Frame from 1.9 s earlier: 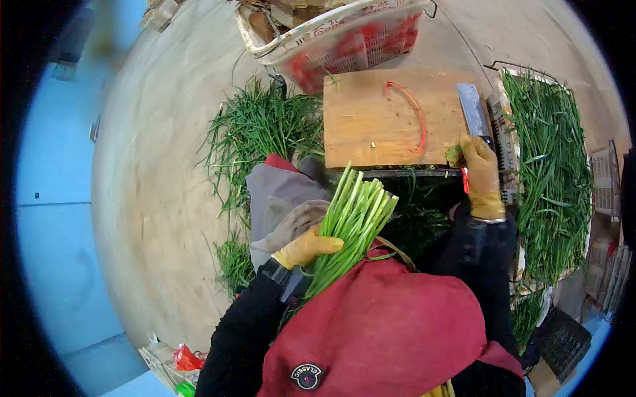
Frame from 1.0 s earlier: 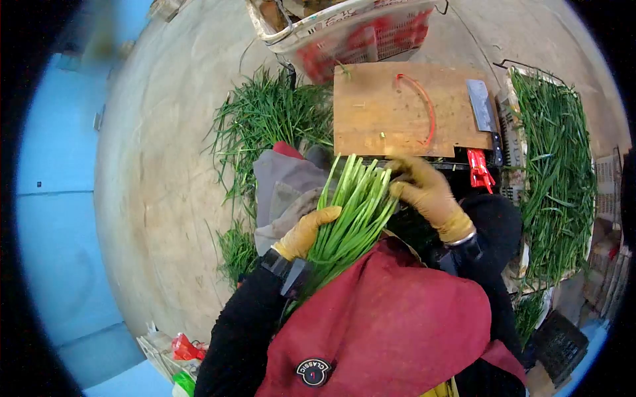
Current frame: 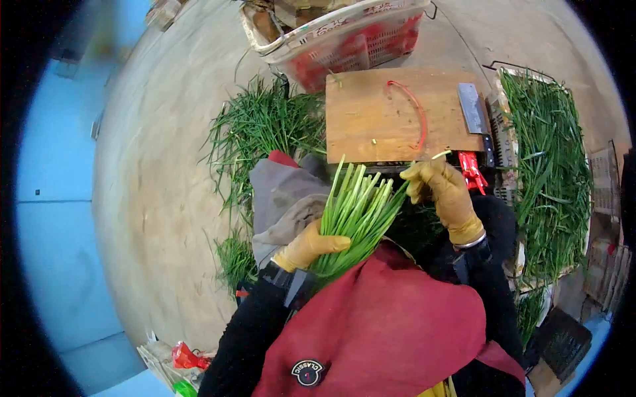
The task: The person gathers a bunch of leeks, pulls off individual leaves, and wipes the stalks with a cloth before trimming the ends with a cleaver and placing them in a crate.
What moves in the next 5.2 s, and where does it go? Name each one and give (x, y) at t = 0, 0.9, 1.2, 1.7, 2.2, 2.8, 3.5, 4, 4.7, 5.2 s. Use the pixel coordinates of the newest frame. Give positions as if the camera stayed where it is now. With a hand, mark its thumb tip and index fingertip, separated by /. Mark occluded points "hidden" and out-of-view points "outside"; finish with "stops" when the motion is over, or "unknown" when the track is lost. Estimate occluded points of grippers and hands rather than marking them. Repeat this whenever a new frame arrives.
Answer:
bunch of trimmed leeks: (350, 230) (334, 233) (336, 233) (340, 232) (343, 231) (357, 234) (390, 238) (480, 216) (352, 87) (283, 125)
single leek stalk: hidden hidden (351, 213) (309, 74) hidden (336, 246) hidden hidden hidden hidden
left hand: (347, 241)/(358, 216) (326, 220)/(347, 201) (337, 229)/(353, 205) (325, 217)/(336, 203) (324, 207)/(348, 204) (358, 240)/(371, 207) (368, 259)/(386, 232) (294, 216)/(297, 166) (385, 98)/(348, 45) (214, 97)/(218, 88)
right hand: (431, 164)/(417, 170) (402, 178)/(393, 172) (381, 172)/(372, 162) (535, 31)/outside unknown

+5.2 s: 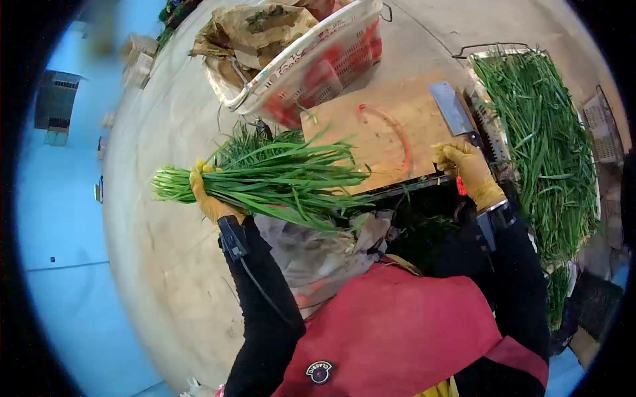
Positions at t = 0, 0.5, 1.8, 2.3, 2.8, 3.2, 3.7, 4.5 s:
bunch of trimmed leeks: (263, 186) (264, 182) (256, 189) (261, 189) (255, 99) (363, 130) (372, 132) (402, 130)
left hand: (193, 177)/(195, 166) (211, 170)/(212, 159) (215, 177)/(216, 165) (223, 176)/(224, 163) (282, 118)/(261, 90) (388, 134)/(399, 98) (401, 149)/(399, 101) (421, 151)/(420, 102)
right hand: (445, 148)/(435, 148) (351, 192)/(341, 186) (353, 202)/(355, 205) (341, 171)/(338, 171) (404, 156)/(415, 157) (406, 144)/(407, 147) (434, 121)/(437, 116) (518, 256)/(518, 257)

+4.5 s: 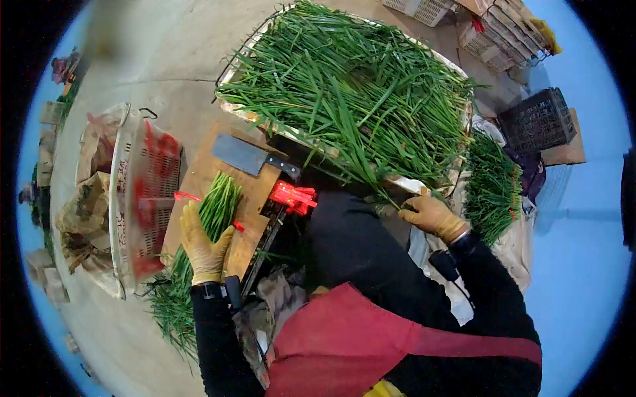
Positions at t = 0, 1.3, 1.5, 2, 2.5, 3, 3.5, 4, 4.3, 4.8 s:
bunch of trimmed leeks: (207, 228) (197, 263) (194, 251) (202, 234) (180, 289) (212, 247) (200, 230) stops
single leek stalk: hidden hidden hidden (362, 166) (294, 201) (199, 238) hidden hidden hidden hidden
left hand: (231, 230)/(192, 202) (166, 261)/(157, 252) (190, 228)/(185, 222) (212, 217)/(197, 204) (308, 266)/(317, 240) (204, 240)/(204, 219) (218, 218)/(211, 203) (215, 219)/(209, 206) (213, 223)/(206, 210) (214, 229)/(208, 216)
right hand: (399, 212)/(405, 206) (325, 277)/(317, 265) (378, 212)/(369, 202) (378, 196)/(376, 188) (345, 258)/(322, 250) (413, 162)/(408, 152) (385, 97)/(385, 84) (367, 147)/(377, 146) (401, 104)/(408, 98) (388, 94)/(392, 88)

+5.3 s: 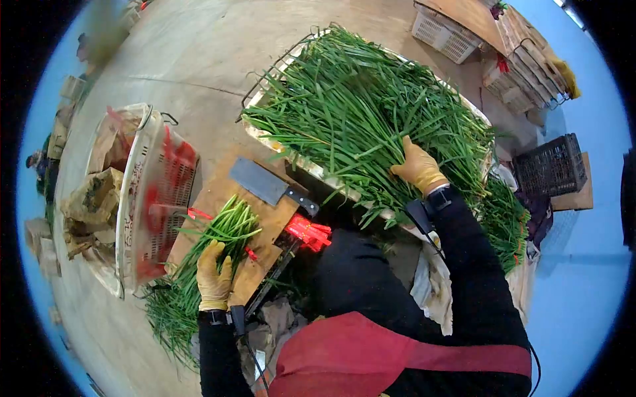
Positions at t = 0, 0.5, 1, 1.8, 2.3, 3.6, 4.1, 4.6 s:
bunch of untrimmed leeks: hidden hidden hidden (374, 97) (392, 96) (393, 113) (356, 137) (328, 161)
left hand: (226, 260)/(220, 247) (225, 260)/(219, 248) (225, 261)/(219, 248) (220, 260)/(213, 247) (240, 233)/(235, 218) (271, 227)/(269, 211) (386, 188)/(387, 172) (323, 170)/(357, 160)
right hand: (395, 166)/(406, 141) (385, 140)/(395, 126) (359, 145)/(378, 133) (398, 116)/(392, 107) (426, 120)/(425, 107) (421, 132)/(416, 123) (411, 185)/(393, 160) (433, 176)/(427, 147)

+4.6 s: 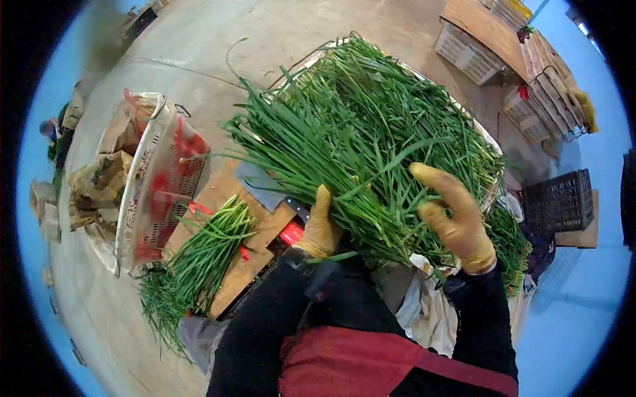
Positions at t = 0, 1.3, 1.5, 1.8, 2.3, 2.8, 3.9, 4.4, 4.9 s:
bunch of untrimmed leeks: (323, 179) (360, 216) (362, 220) (349, 225) (368, 230) (371, 225) (166, 321) (176, 306) (198, 324)
left hand: (316, 188)/(353, 179) (354, 214)/(373, 207) (347, 219)/(365, 205) (334, 225)/(367, 214) (364, 254)/(381, 235) (370, 258)/(386, 236) (184, 352)/(178, 320) (213, 353)/(175, 327) (203, 349)/(183, 318)
right hand: (423, 209)/(422, 179) (399, 251)/(382, 258) (418, 245)/(401, 256) (394, 266)/(387, 270) (454, 222)/(444, 228) (411, 144)/(400, 151) (214, 324)/(198, 295) (184, 331)/(174, 305) (195, 337)/(186, 316)

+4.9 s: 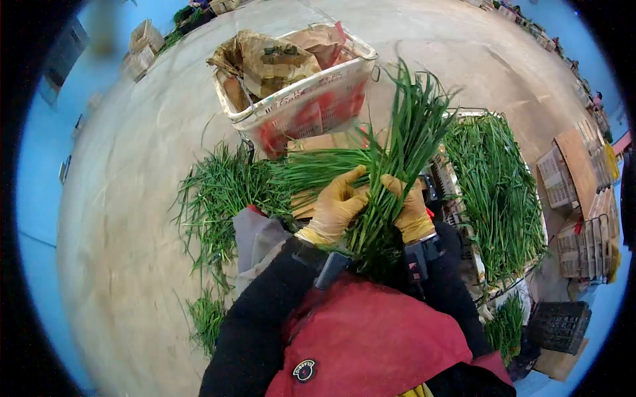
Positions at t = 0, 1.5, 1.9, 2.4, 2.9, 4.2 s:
bunch of untrimmed leeks: (399, 174) (414, 186) (415, 179) (307, 164) (295, 171) (352, 160)
few loose leek leaves: hidden (169, 187) (154, 182) (223, 159) (249, 159) (302, 171)
left hand: (370, 197)/(360, 171) (161, 182)/(167, 173) (145, 180)/(152, 169) (213, 159)/(219, 150) (246, 169)/(244, 158) (300, 197)/(298, 184)
right hand: (385, 180)/(383, 166) (414, 179)/(404, 180) (411, 180)/(402, 183) (297, 201)/(288, 180) (291, 210)/(283, 194) (348, 174)/(333, 167)

